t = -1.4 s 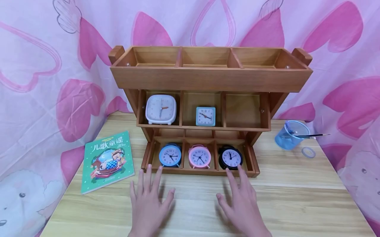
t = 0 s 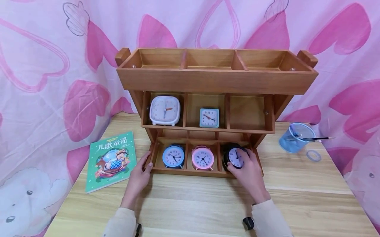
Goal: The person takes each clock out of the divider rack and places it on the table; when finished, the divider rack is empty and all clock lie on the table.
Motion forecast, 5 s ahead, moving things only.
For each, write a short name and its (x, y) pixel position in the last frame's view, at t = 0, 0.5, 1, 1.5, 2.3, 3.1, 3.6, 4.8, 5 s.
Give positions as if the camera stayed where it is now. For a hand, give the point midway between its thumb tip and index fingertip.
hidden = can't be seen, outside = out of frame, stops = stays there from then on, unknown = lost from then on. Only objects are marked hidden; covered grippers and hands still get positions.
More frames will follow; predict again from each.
black round alarm clock: (234, 157) (274, 158) (274, 165) stops
pink round alarm clock: (202, 158) (202, 158) (202, 158) (202, 158) (201, 157) (202, 154) (263, 164) (305, 170) (304, 170)
right hand: (234, 158) (273, 158) (275, 164) (266, 160) (195, 160) (197, 157) (259, 165) (305, 167) (303, 166)

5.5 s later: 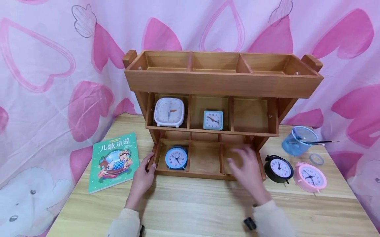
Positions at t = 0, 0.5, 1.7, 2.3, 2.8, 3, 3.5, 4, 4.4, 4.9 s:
blue round alarm clock: (176, 158) (175, 158) (185, 155) (272, 174) (321, 196) (338, 203) (333, 203) (340, 208) stops
right hand: (232, 156) (172, 159) (180, 159) (271, 175) unknown

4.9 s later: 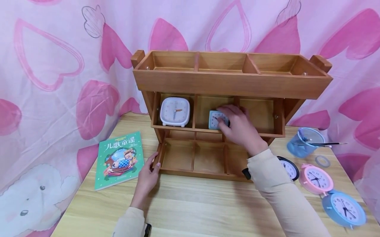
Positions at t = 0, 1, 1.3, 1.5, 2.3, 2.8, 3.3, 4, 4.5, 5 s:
small teal square clock: (218, 120) (264, 144) (287, 184) (291, 196) (289, 203) (284, 204) stops
right hand: (218, 117) (271, 140) (291, 175) (294, 189) (291, 194) (287, 189) (239, 156) (187, 106) (181, 104) (178, 102)

